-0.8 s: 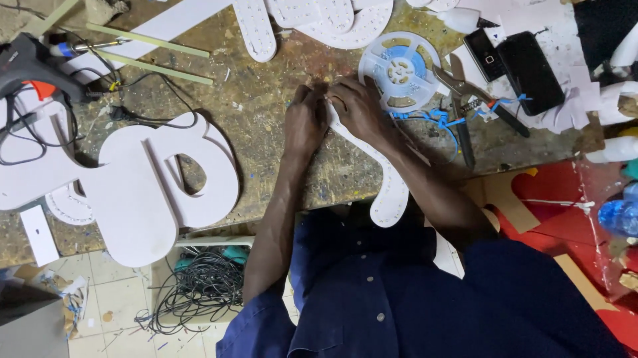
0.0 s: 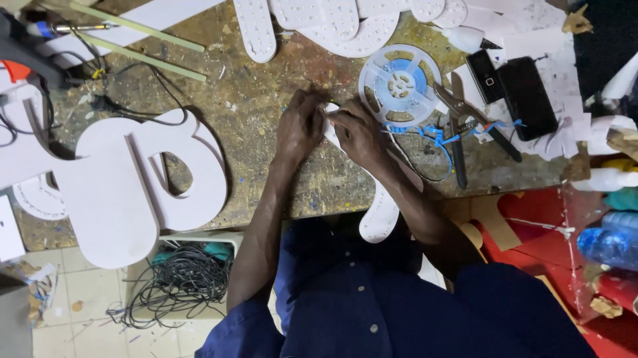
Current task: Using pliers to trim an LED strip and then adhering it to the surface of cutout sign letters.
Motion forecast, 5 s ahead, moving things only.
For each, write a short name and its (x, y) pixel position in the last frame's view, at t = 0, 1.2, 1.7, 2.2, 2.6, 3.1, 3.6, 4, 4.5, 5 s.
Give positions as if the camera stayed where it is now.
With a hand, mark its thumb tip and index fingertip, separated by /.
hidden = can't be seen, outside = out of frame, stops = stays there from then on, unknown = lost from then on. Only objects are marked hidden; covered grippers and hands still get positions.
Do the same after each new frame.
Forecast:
left hand: (322, 112)/(329, 102) (327, 121)/(327, 111) (320, 118)/(321, 117) (326, 114)/(319, 113) (318, 120)/(324, 114) (316, 124)/(324, 114) (318, 124)/(323, 118) (319, 125)/(325, 115) (317, 124)/(324, 112) (330, 110)/(331, 106)
right hand: (334, 120)/(326, 119) (339, 118)/(330, 113) (337, 119)/(330, 114) (341, 118)/(330, 115) (343, 119)/(331, 114) (325, 114)/(325, 102) (330, 107)/(326, 109) (334, 107)/(327, 112) (332, 109)/(324, 105) (336, 108)/(333, 111)

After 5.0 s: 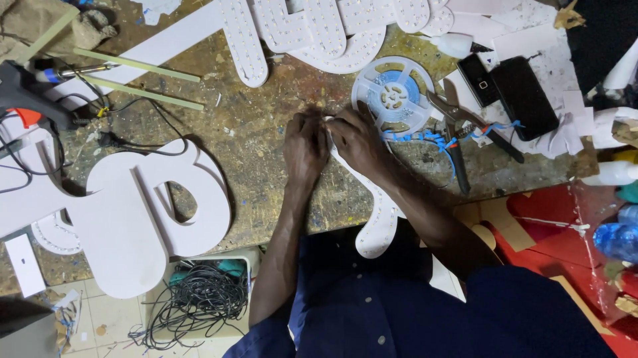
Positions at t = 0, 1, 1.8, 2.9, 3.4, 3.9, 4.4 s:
white cutout sign letter: (371, 185) (373, 183) (374, 180) (375, 180) (375, 179) (360, 170) (323, 155)
LED strip with blue backing: (387, 142) (391, 153) (353, 149) (351, 144) (359, 143) (388, 154) (360, 129)
left hand: (325, 127)/(325, 122) (319, 142)/(330, 128) (328, 116)/(327, 118) (325, 121)/(323, 123) (324, 121)/(323, 119) (316, 123)/(315, 107) (289, 138)/(279, 117)
right hand: (329, 125)/(327, 128) (343, 145)/(329, 130) (350, 154)/(346, 145) (358, 149)/(349, 141) (356, 156)/(343, 148) (341, 150)/(330, 138) (403, 125)/(391, 121)

